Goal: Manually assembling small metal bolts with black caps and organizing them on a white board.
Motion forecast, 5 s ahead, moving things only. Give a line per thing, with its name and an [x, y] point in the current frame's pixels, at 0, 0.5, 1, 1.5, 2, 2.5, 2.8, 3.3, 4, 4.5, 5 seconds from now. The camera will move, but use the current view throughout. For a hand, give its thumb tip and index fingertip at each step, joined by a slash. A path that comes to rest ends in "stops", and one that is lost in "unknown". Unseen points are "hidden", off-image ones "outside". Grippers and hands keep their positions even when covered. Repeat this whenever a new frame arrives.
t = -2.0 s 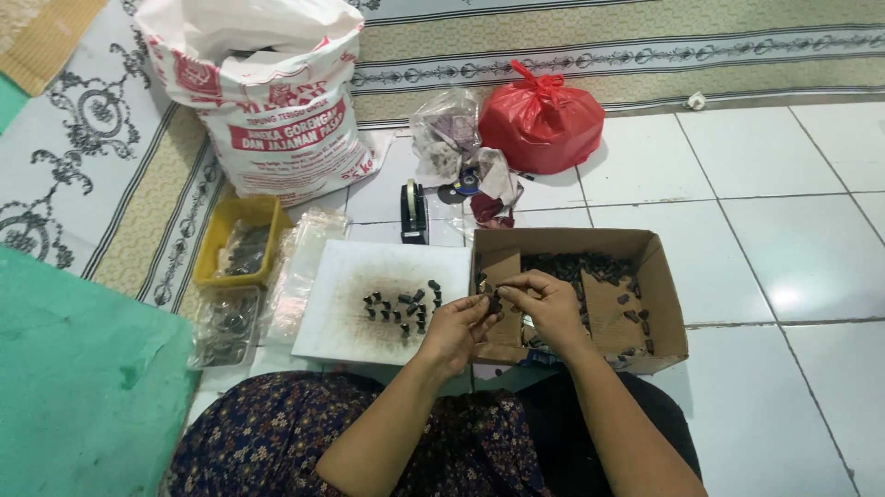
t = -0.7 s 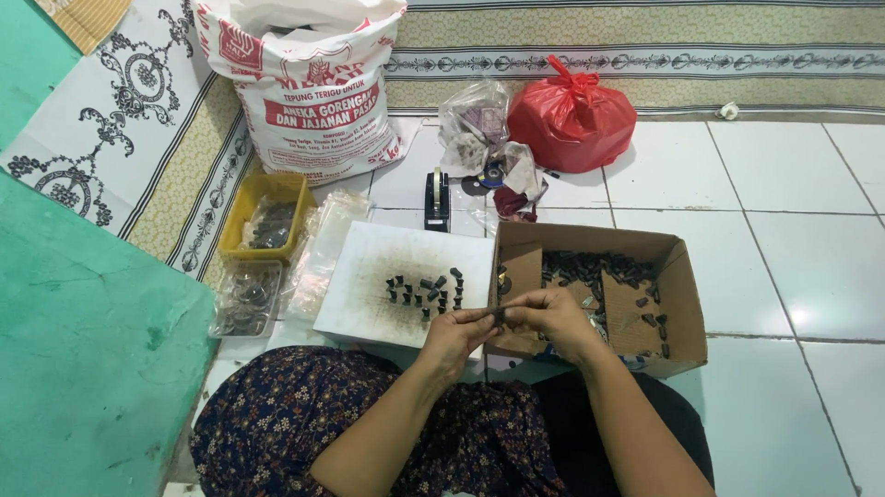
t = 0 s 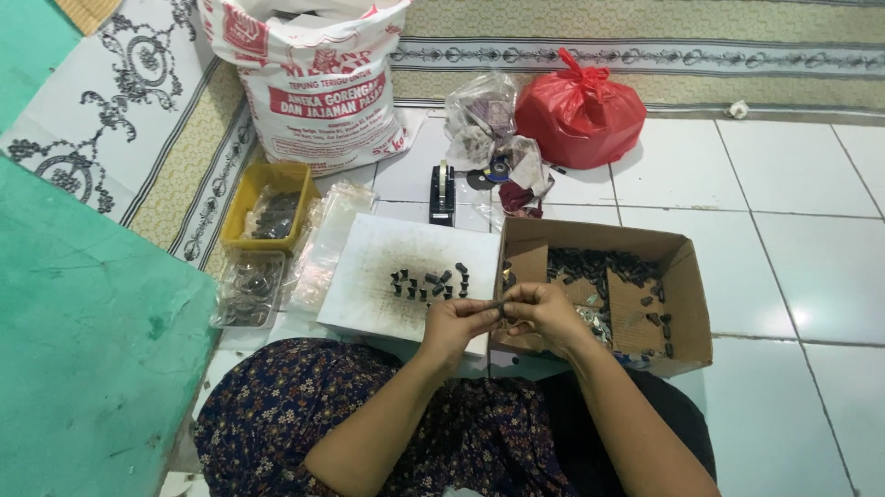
small bolt with black cap: [499, 306] [404, 270] [375, 284] stops
small bolt with black cap: hidden hidden hidden hidden hidden hidden hidden [588, 272] [624, 255] [574, 261] [512, 286]
left hand: [499, 314]/[493, 305] [401, 281]/[398, 268] [377, 294]/[378, 283] [370, 275]/[372, 260] [539, 265]/[540, 253] [582, 275]/[588, 263] [576, 282]/[593, 256] [576, 277]/[583, 267] [587, 282]/[577, 277] [569, 269]/[563, 264] [505, 295]/[504, 291]
right hand: [501, 310]/[500, 307] [411, 277]/[415, 267] [386, 289]/[384, 286] [403, 283]/[401, 278] [609, 260]/[613, 255] [604, 280]/[597, 277] [603, 274]/[599, 271] [591, 277]/[591, 272] [630, 253]/[629, 251] [584, 262]/[594, 249] [522, 292]/[523, 280]

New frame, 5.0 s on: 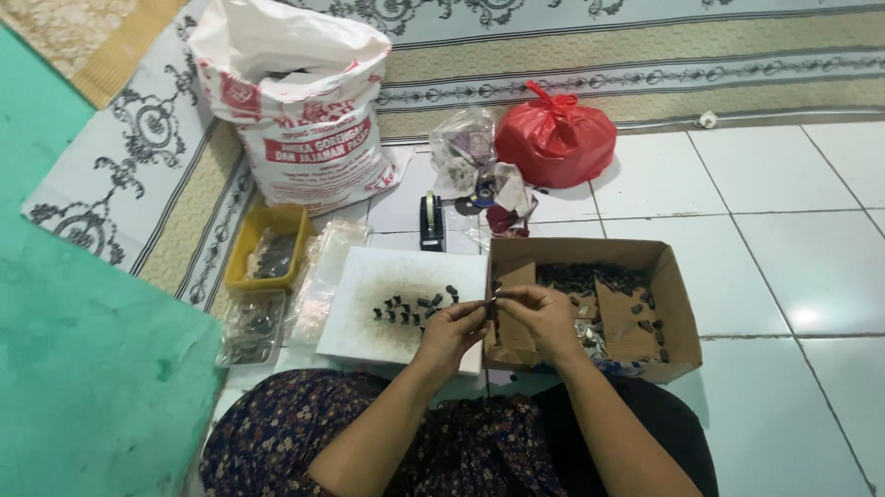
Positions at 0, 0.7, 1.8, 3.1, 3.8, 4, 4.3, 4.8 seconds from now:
small bolt with black cap: [491, 301] [453, 329] [464, 339] [412, 294] [361, 299] [364, 301] [363, 302] hidden
left hand: [485, 310]/[486, 307] [450, 333]/[451, 329] [458, 342]/[457, 335] [414, 304]/[411, 297] [358, 296]/[362, 285] [358, 297]/[363, 288] [356, 299]/[362, 289] [430, 271]/[438, 254]
right hand: [500, 306]/[500, 294] [464, 331]/[460, 324] [469, 343]/[469, 333] [414, 297]/[414, 292] [368, 300]/[371, 297] [375, 299]/[375, 299] [372, 293]/[375, 295] [530, 265]/[531, 262]

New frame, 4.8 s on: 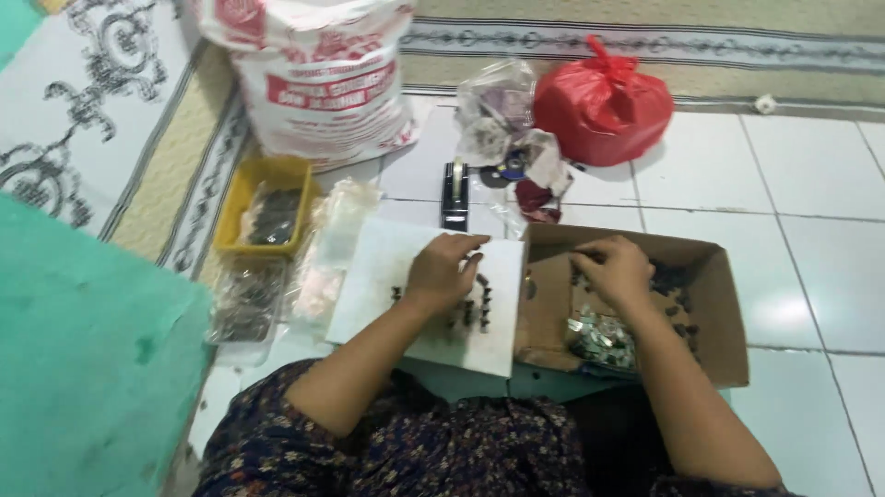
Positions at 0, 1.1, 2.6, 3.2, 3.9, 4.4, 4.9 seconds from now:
small bolt with black cap: hidden [591, 279] [494, 295] [484, 307] [493, 319] [490, 320] [489, 302]
left hand: [475, 257]/[487, 239] [594, 288]/[592, 276] [476, 310]/[478, 299] [476, 310]/[478, 303] [485, 321]/[484, 314] [483, 321]/[480, 314] [485, 312]/[477, 300]
right hand: [580, 257]/[579, 253] [598, 283]/[598, 281] [500, 301]/[500, 285] [492, 308]/[488, 299] [501, 327]/[499, 316] [496, 325]/[494, 316] [492, 309]/[491, 304]

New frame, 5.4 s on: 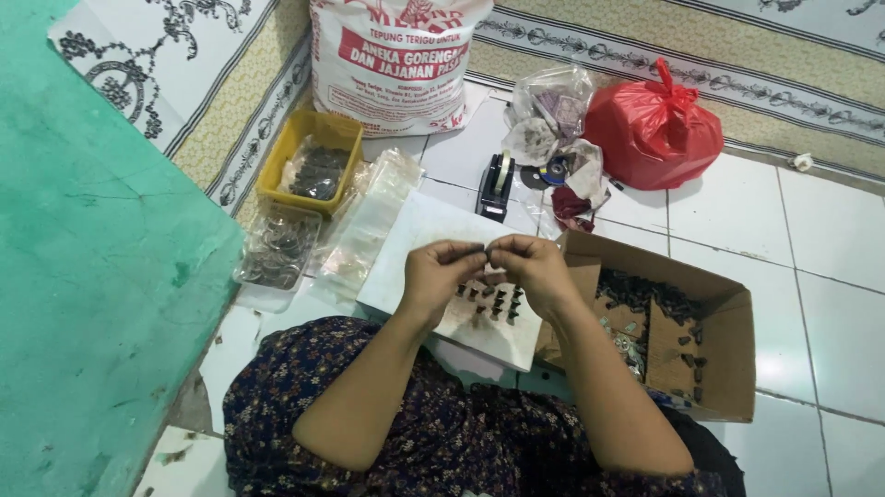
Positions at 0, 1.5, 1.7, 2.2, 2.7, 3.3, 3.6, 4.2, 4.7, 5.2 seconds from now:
small bolt with black cap: [487, 254] hidden [446, 260] stops
small bolt with black cap: hidden hidden hidden hidden [672, 303] [638, 311] [650, 317] [611, 318] [579, 318] [572, 328]
left hand: [487, 259]/[477, 248] [517, 252]/[519, 236] [586, 276]/[594, 266] [661, 309]/[677, 293] [649, 310]/[659, 296] [643, 322]/[639, 313] [621, 350]/[617, 344] [573, 334]/[572, 324] [566, 328]/[565, 322] [563, 333]/[558, 328]
right hand: [484, 255]/[486, 250] [600, 272]/[600, 263] [681, 301]/[686, 296] [675, 311]/[682, 300] [669, 309]/[670, 302] [640, 317]/[641, 312] [653, 314]/[646, 310] [612, 323]/[613, 313] [597, 326]/[596, 314] [590, 336]/[585, 326]

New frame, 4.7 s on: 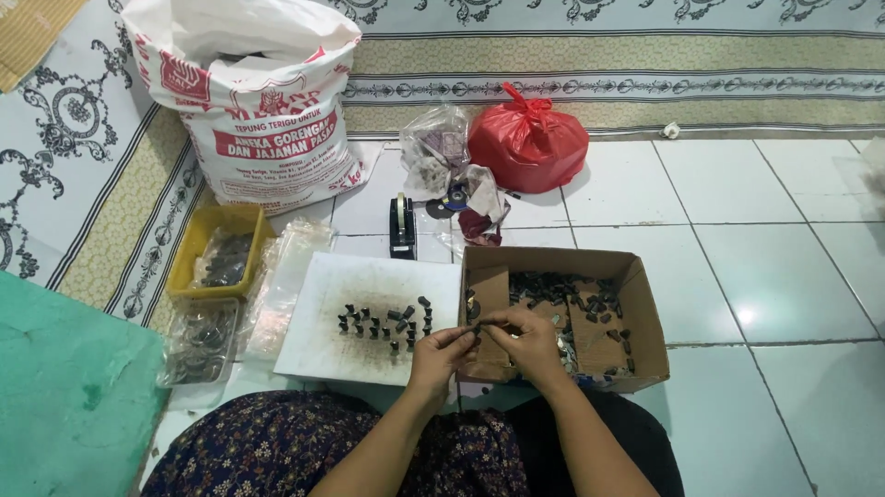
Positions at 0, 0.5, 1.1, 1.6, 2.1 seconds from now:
small bolt with black cap: [477, 326] [476, 337] [486, 352] [476, 346] [403, 317]
left hand: [470, 338]/[473, 332] [474, 343]/[472, 339] [479, 354]/[477, 346] [478, 351]/[475, 345] [390, 331]/[392, 319]
right hand: [489, 329]/[485, 318] [488, 340]/[481, 332] [491, 356]/[488, 346] [485, 353]/[482, 344] [410, 327]/[414, 315]

